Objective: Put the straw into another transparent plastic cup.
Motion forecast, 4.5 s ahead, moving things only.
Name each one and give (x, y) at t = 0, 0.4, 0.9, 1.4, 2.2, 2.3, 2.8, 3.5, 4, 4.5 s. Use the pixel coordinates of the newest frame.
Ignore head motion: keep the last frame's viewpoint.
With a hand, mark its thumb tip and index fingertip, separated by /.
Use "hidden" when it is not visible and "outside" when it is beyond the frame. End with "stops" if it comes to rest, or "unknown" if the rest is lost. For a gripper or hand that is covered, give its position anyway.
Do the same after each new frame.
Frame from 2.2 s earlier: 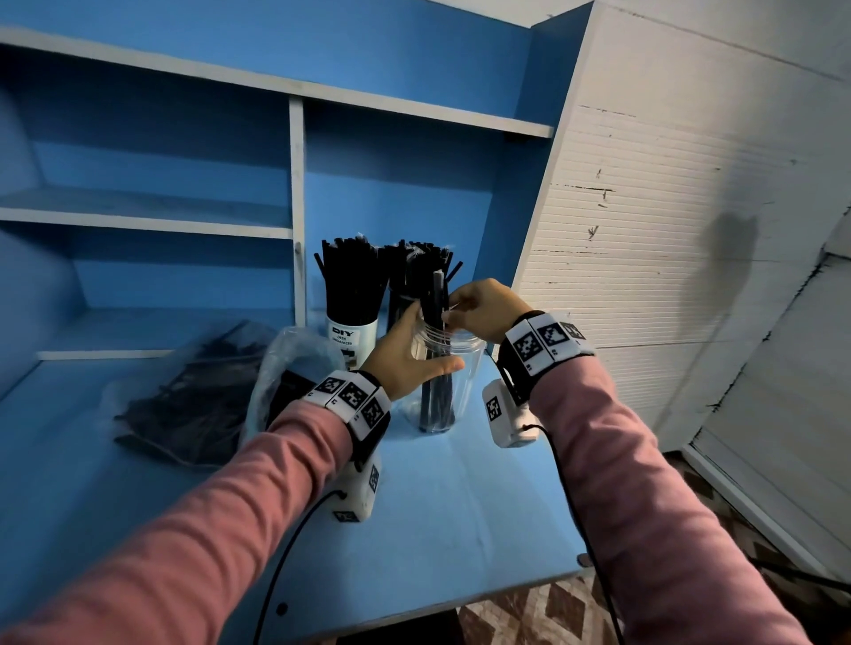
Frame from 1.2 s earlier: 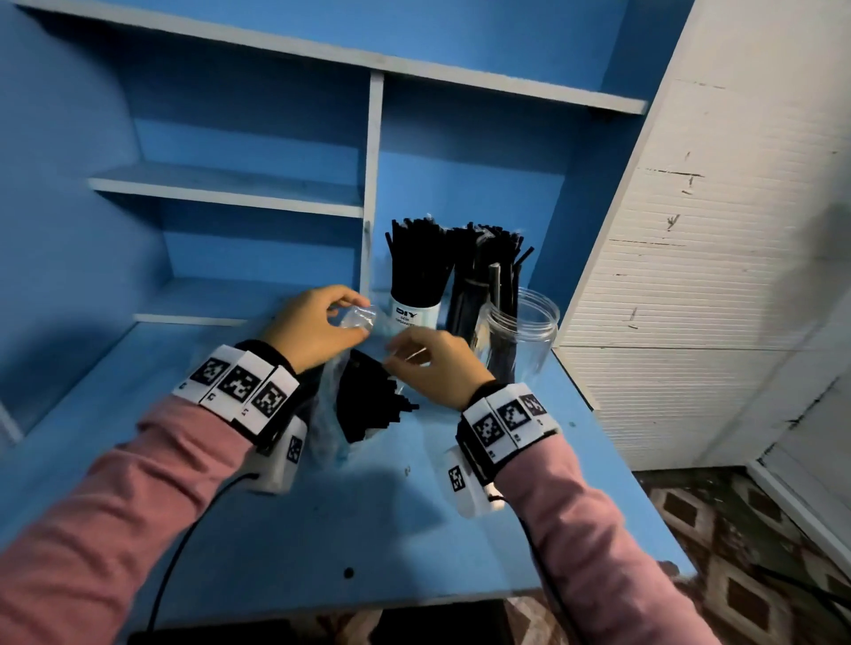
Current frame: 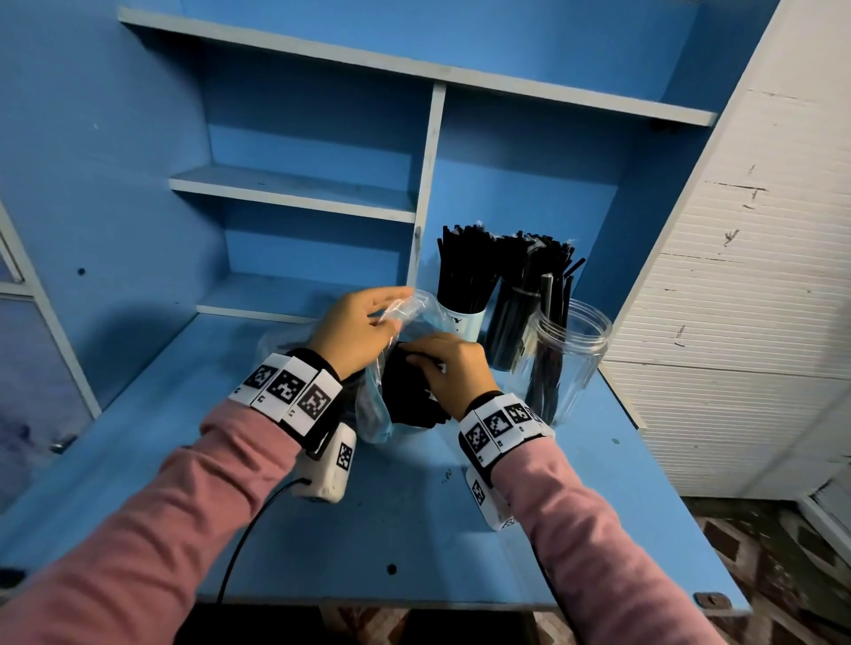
clear plastic bag of black straws: (372, 366) (366, 372) (366, 385) (369, 368) stops
bunch of black straws: (403, 362) (403, 351) (436, 343) (506, 297) (507, 389) (507, 389) (471, 354) (467, 343) (460, 326) (492, 298)
left hand: (393, 321)/(412, 288) (382, 323)/(398, 292) (414, 330)/(421, 288) (525, 307)/(514, 327) (541, 402)/(552, 411) (536, 398)/(548, 411) (498, 346)/(514, 346) (494, 329)/(513, 323) (461, 316)/(480, 331) (503, 291)/(518, 268)
right hand: (411, 359)/(401, 347) (427, 346)/(416, 338) (489, 312)/(477, 307) (522, 263)/(511, 257) (508, 325)/(506, 314) (505, 324)/(504, 307) (501, 372)/(504, 375) (476, 385)/(480, 384) (496, 355)/(496, 353) (528, 327)/(524, 343)

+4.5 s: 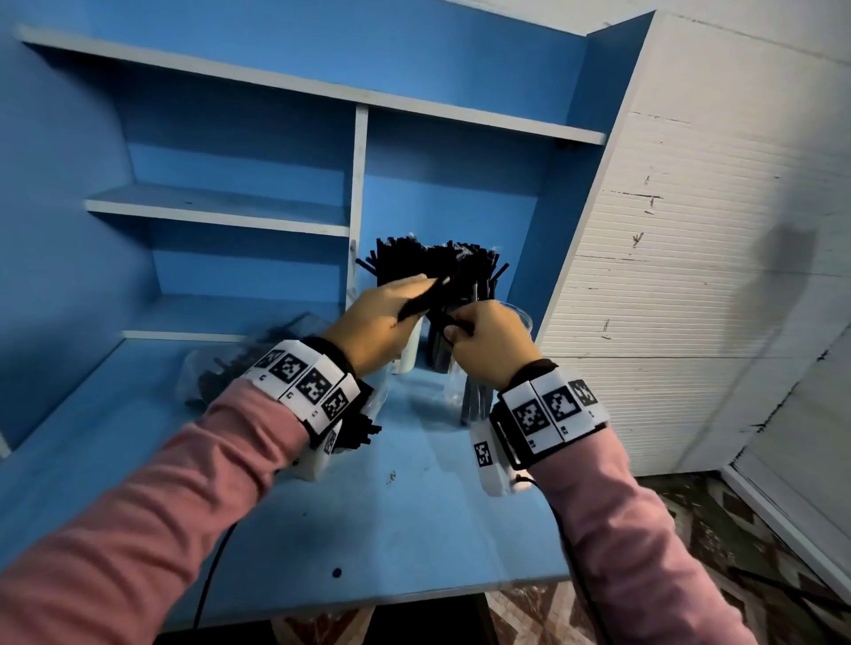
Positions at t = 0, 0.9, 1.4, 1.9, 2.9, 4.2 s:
bunch of black straws: (420, 303) (447, 318) (445, 367) (442, 379) (468, 330) (488, 343)
left hand: (429, 296)/(443, 275) (473, 311)/(481, 306) (467, 368)/(479, 353) (471, 409)/(476, 410) (496, 364)/(488, 358) (510, 358)/(496, 303)
right hand: (455, 328)/(452, 343) (479, 223)/(471, 207) (435, 325)/(433, 268) (434, 333)/(427, 306) (453, 311)/(489, 328) (484, 317)/(501, 312)

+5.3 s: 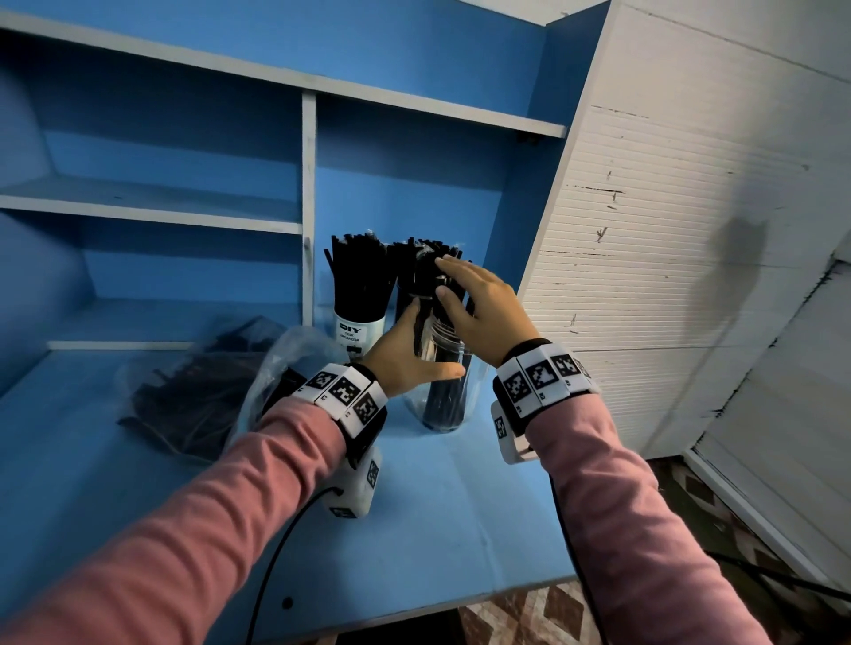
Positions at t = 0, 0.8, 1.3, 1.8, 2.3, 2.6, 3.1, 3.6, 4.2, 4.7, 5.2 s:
clear plastic bag of black straws: (223, 391) (238, 413) (230, 402) (230, 403) (230, 402) (227, 409) (215, 377) stops
bunch of black straws: hidden hidden hidden hidden (283, 387) (288, 385) (332, 355) (379, 307) (389, 390) (361, 360) (352, 348)
left hand: (466, 364)/(433, 297) (280, 374)/(310, 345) (276, 346)/(295, 311) (277, 348)/(294, 315) (277, 346)/(294, 314) (279, 351)/(297, 318) (347, 373)/(355, 318) (399, 312)/(387, 344) (424, 383)/(432, 390) (387, 336)/(406, 341) (375, 321)/(401, 333)
right hand: (441, 286)/(437, 258) (290, 428)/(297, 398) (297, 434)/(267, 406) (296, 430)/(267, 405) (299, 402)/(282, 389) (316, 384)/(297, 372) (373, 347)/(353, 340) (370, 276)/(369, 221) (391, 309)/(384, 316) (400, 356)/(400, 359) (377, 386)/(375, 384)

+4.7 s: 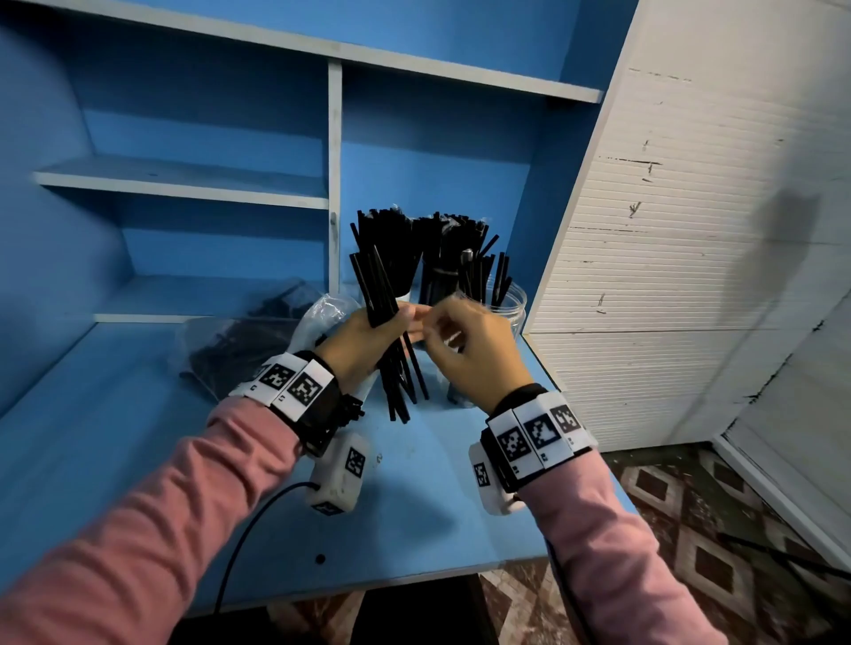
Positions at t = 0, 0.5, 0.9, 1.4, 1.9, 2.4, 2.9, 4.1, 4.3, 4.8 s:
bunch of black straws: (388, 332) (379, 321) (370, 320) (359, 295) (318, 240) (382, 246) (401, 268) (396, 334) (376, 312) (365, 291)
left hand: (414, 309)/(432, 315) (402, 294)/(427, 306) (392, 289)/(417, 296) (378, 263)/(404, 275) (314, 193)/(341, 201) (402, 244)/(416, 240) (450, 237)/(441, 261) (429, 322)/(445, 334) (401, 289)/(422, 300) (391, 277)/(417, 291)
right hand: (427, 328)/(426, 331) (403, 359)/(401, 357) (387, 359)/(392, 351) (398, 350)/(398, 353) (422, 349)/(427, 350) (433, 259)/(417, 257) (447, 153)/(432, 176) (421, 311)/(427, 311) (391, 368)/(403, 366) (387, 352)/(394, 338)

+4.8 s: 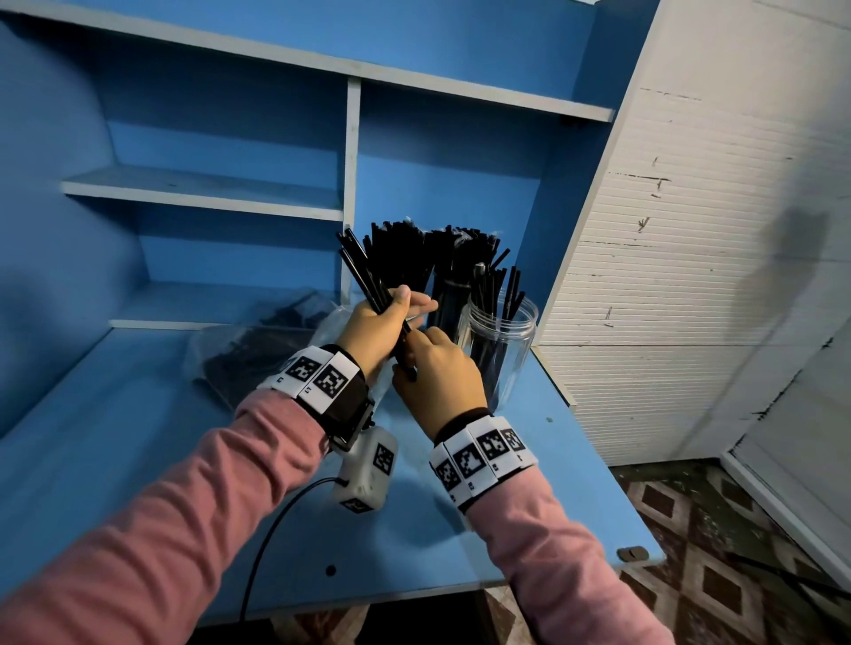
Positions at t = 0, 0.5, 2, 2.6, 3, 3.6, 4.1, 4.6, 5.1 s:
bunch of black straws: (379, 303) (341, 266) (441, 374) (452, 359) (478, 341) (578, 244) (505, 329) (499, 337) (486, 322)
left hand: (404, 289)/(430, 303) (361, 239)/(385, 254) (460, 390)/(464, 375) (477, 380)/(455, 405) (500, 383)/(494, 387) (517, 354)/(482, 294) (516, 356)/(495, 296) (515, 356)/(494, 293) (389, 310)/(396, 279)
right hand: (400, 363)/(406, 350) (430, 372)/(428, 362) (419, 322)/(409, 293) (431, 311)/(454, 270) (443, 317)/(464, 327) (562, 204)/(595, 231) (503, 275)/(527, 260) (484, 279)/(481, 259) (420, 298)/(411, 286)

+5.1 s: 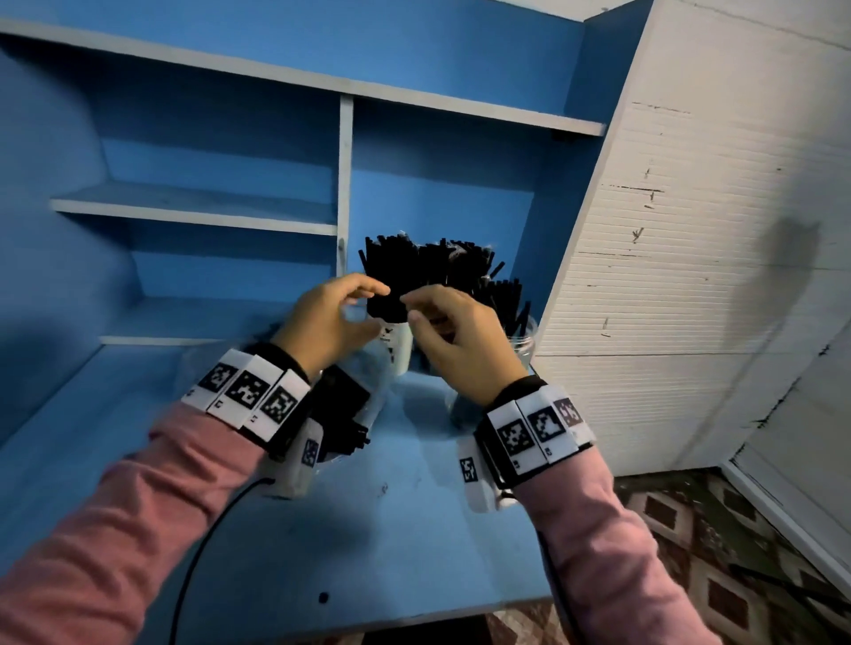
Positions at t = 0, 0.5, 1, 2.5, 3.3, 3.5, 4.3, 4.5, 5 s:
clear plastic bag of black straws: (312, 386) (259, 405) (251, 398) (275, 412) (275, 379) stops
bunch of black straws: hidden hidden (322, 412) (368, 363) (426, 361) (422, 397) (417, 400) (414, 401) (380, 352)
left hand: (382, 326)/(389, 295) (313, 372)/(338, 335) (316, 351)/(333, 315) (348, 359)/(359, 312) (452, 348)/(444, 371) (455, 387)/(458, 404) (445, 399)/(459, 412) (441, 400)/(455, 411) (409, 348)/(430, 338)
right hand: (413, 314)/(404, 302) (318, 443)/(314, 398) (321, 427)/(300, 399) (406, 363)/(385, 355) (422, 282)/(415, 238) (423, 315)/(413, 310) (413, 323)/(405, 307) (418, 320)/(410, 298) (415, 393)/(420, 396)

